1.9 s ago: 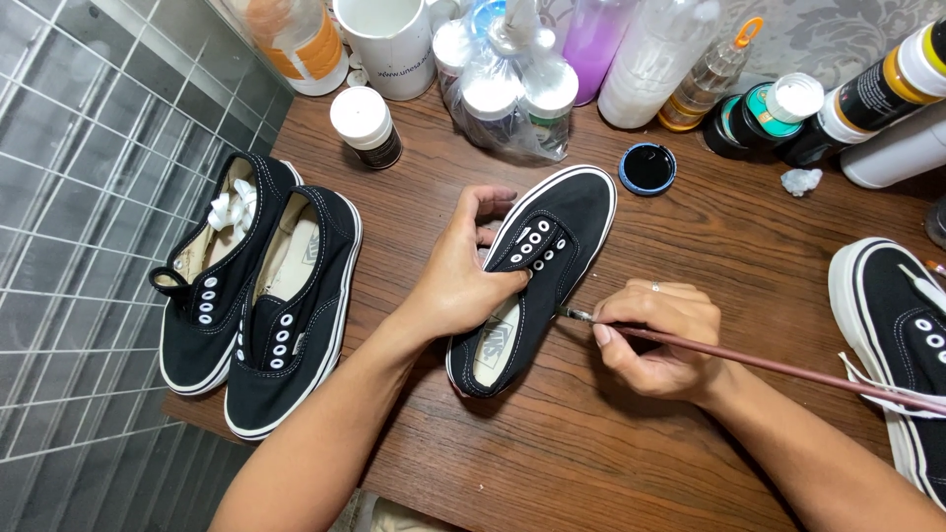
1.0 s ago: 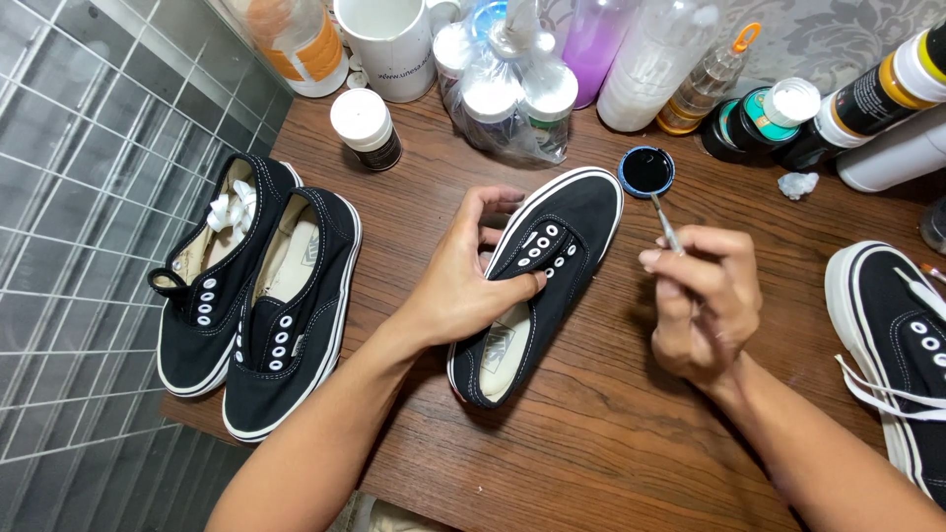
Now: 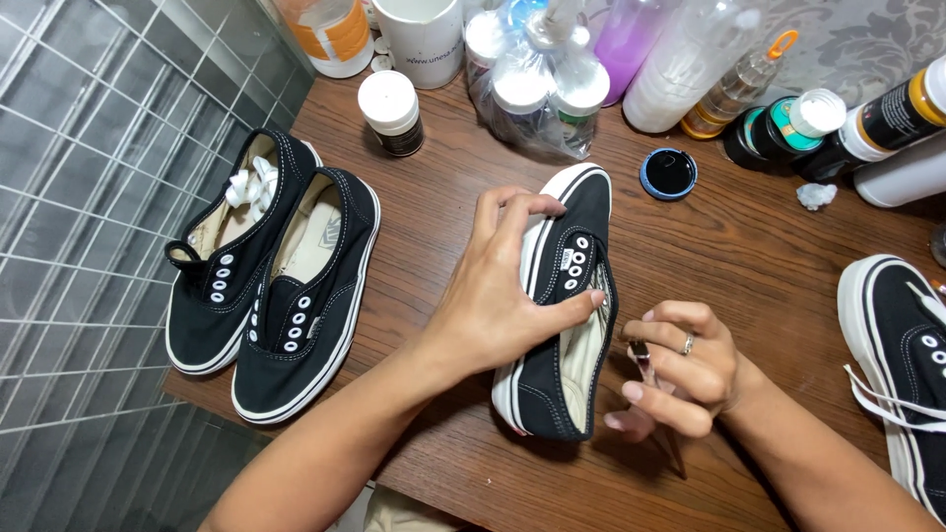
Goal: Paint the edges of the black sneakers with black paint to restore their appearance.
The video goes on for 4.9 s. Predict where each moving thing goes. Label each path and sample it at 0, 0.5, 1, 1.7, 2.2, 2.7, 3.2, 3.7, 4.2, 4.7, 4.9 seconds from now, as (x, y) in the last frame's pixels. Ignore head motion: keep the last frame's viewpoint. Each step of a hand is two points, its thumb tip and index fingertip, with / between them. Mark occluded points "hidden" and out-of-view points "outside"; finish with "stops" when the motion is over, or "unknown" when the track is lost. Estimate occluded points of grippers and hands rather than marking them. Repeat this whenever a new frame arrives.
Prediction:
black canvas sneaker with white sole: (559, 299) (560, 300) (563, 300) (571, 281) (613, 335) (640, 323) (742, 260) (658, 220) (547, 226) (597, 274) (603, 280)
long paintbrush with reddish-brown handle: (659, 406) (670, 388) (671, 387) (721, 298) (766, 320) (812, 334) (852, 390) (823, 324) (707, 330) (815, 334) (790, 312)
left hand: (596, 297)/(560, 211) (599, 298)/(565, 216) (598, 299)/(565, 217) (550, 250)/(554, 200) (582, 290)/(600, 244) (542, 226)/(602, 242) (417, 171)/(578, 182) (536, 236)/(543, 186) (510, 230)/(513, 216) (570, 245)/(558, 165) (584, 255)/(567, 170)
right hand: (614, 422)/(640, 392) (642, 406)/(654, 364) (643, 406)/(653, 361) (634, 355)/(741, 227) (695, 396)/(788, 221) (715, 377)/(859, 216) (740, 345)/outside (720, 316)/(886, 208) (655, 429)/(714, 282) (791, 334)/(750, 287) (701, 313)/(686, 302)

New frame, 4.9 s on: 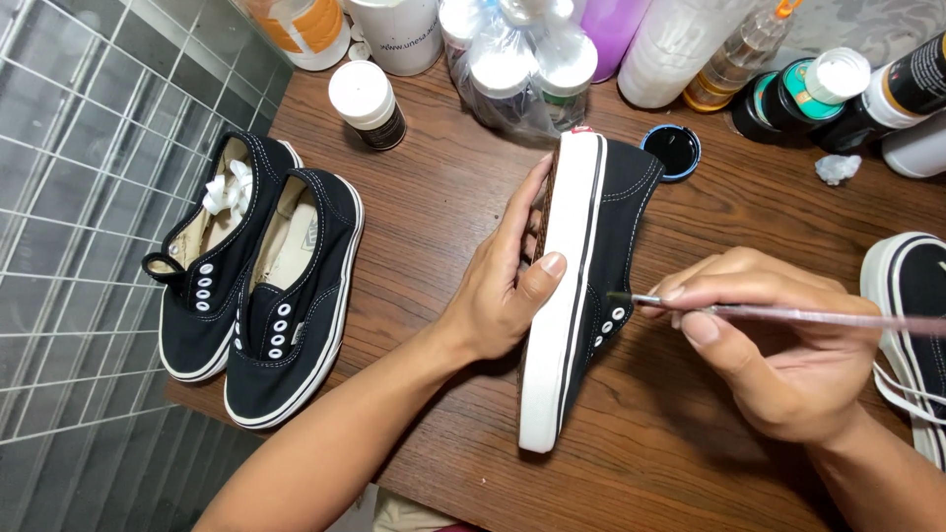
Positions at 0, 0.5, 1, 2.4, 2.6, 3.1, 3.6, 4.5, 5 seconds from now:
black canvas sneaker with white sole: (585, 281) (590, 284) (589, 282) (587, 282) (587, 282) (586, 278) (566, 258) stops
long paintbrush with reddish-brown handle: (791, 315) (791, 333) (785, 348) (780, 361) (780, 357) (807, 314) (857, 171) (862, 145) (863, 143)
left hand: (558, 257)/(546, 160) (570, 263)/(544, 163) (566, 262)/(547, 162) (562, 260)/(543, 161) (563, 261)/(543, 162) (556, 255)/(540, 158) (535, 237)/(508, 142) stops
right hand: (692, 316)/(675, 303) (668, 310)/(664, 300) (659, 314)/(654, 306) (653, 321)/(650, 314) (655, 318)/(649, 307) (707, 284)/(697, 276) (743, 144)/(753, 143) stops

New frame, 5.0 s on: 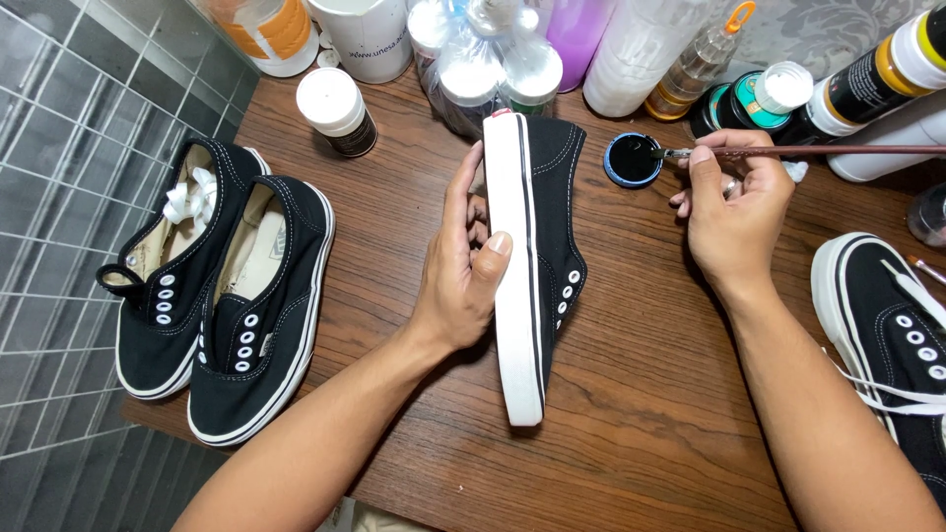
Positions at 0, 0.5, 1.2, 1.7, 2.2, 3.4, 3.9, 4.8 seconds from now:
black canvas sneaker with white sole: (534, 262) (533, 262) (532, 262) (532, 262) (531, 263) (520, 252) (510, 244) (506, 245)
long paintbrush with reddish-brown handle: (806, 149) (804, 147) (806, 145) (812, 147) (803, 141) (790, 205) (700, 403) (687, 419)
left hand: (500, 235)/(475, 147) (500, 236)/(475, 148) (499, 234)/(474, 148) (498, 236)/(473, 149) (498, 235)/(476, 148) (483, 228)/(470, 145) (463, 210)/(473, 146) (461, 207)/(475, 149)
right hand: (700, 146)/(703, 146) (711, 145)/(714, 147) (712, 144)/(713, 146) (732, 134)/(733, 148) (712, 136)/(712, 163) (739, 187)/(748, 188) (608, 363)/(597, 342) (584, 381)/(575, 369)

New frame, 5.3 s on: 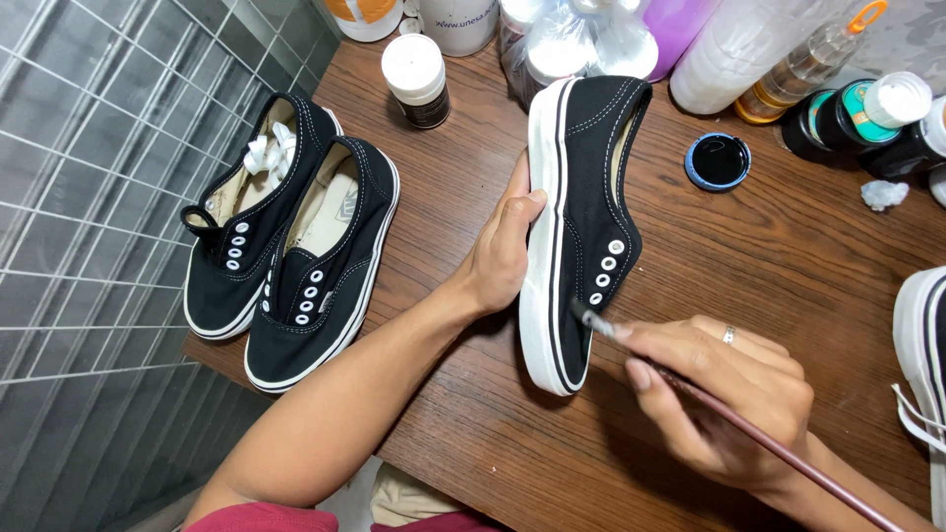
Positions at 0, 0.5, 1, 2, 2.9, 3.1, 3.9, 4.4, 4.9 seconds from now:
black canvas sneaker with white sole: (581, 231) (582, 230) (582, 232) (603, 253) (608, 249) (608, 249) (605, 240) (575, 226) (568, 216)
long paintbrush with reddish-brown handle: (746, 426) (759, 444) (772, 413) (788, 381) (789, 394) (788, 401) (790, 372) (856, 320) (852, 321)
left hand: (538, 186)/(568, 137) (539, 187)/(569, 138) (543, 187)/(564, 128) (589, 232)/(575, 126) (576, 218)/(570, 124) (576, 217)/(568, 123) (570, 212)/(568, 119) (541, 198)/(541, 109) (543, 183)/(538, 87)
right hand: (636, 363)/(623, 341) (639, 383)/(618, 368) (665, 367)/(652, 343) (691, 344)/(684, 324) (681, 359)/(674, 338) (686, 365)/(678, 348) (688, 344)/(680, 328) (661, 297)/(660, 291) (648, 280)/(653, 274)

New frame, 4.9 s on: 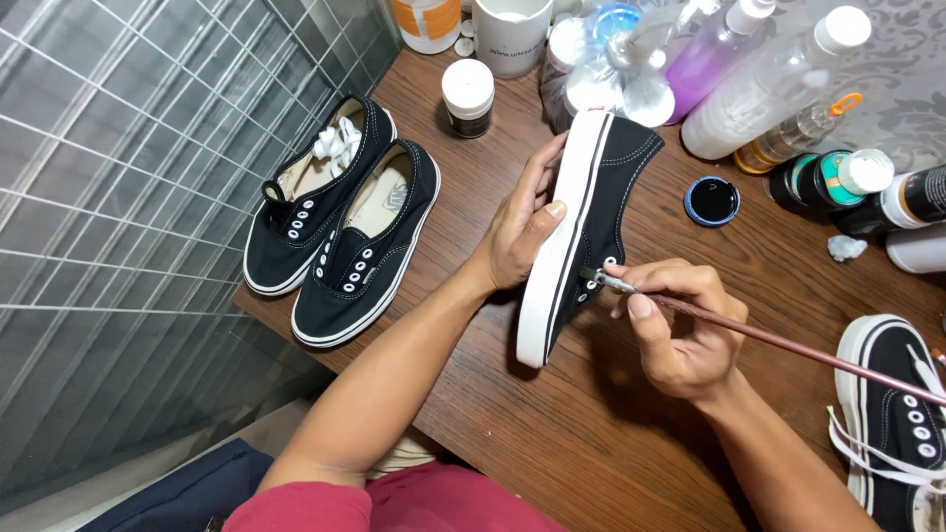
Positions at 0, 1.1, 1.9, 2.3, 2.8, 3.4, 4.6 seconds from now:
long paintbrush with reddish-brown handle: (769, 338) (749, 364) (729, 369) (722, 373) (723, 375) (723, 371) (743, 355)
left hand: (564, 205)/(570, 127) (566, 200)/(576, 125) (557, 196)/(568, 129) (555, 192)/(565, 127) (553, 191)/(564, 123) (550, 190)/(565, 135) (563, 209)/(555, 130)
right hand: (634, 291)/(638, 288) (615, 306)/(614, 300) (602, 323)/(600, 321) (596, 328)/(593, 326) (606, 325)/(604, 316) (600, 324)/(597, 318) (632, 300)/(632, 295)

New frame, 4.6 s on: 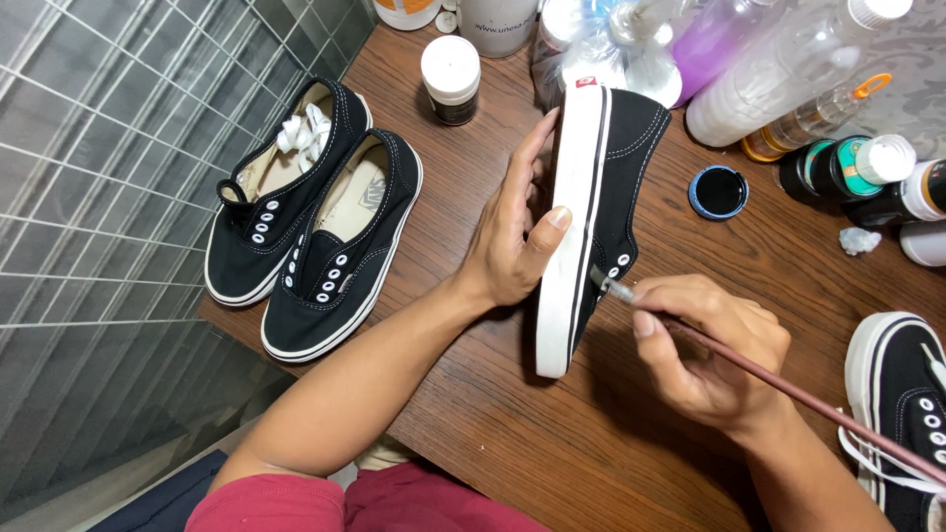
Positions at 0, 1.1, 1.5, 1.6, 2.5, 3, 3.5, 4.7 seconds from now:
long paintbrush with reddish-brown handle: (772, 378) (770, 382) (767, 383) (766, 382) (748, 367) (753, 362) (745, 364) (741, 363)
left hand: (563, 210)/(551, 117) (566, 226)/(545, 120) (564, 225)/(545, 120) (564, 224)/(545, 120) (543, 190)/(535, 120) (546, 184)/(571, 136) stops
right hand: (641, 312)/(641, 306) (657, 307)/(655, 300) (644, 317)/(641, 322) (644, 321)/(639, 326) (638, 330)/(641, 321) (648, 327)/(648, 320) (617, 333)/(613, 326) (604, 337)/(600, 335)

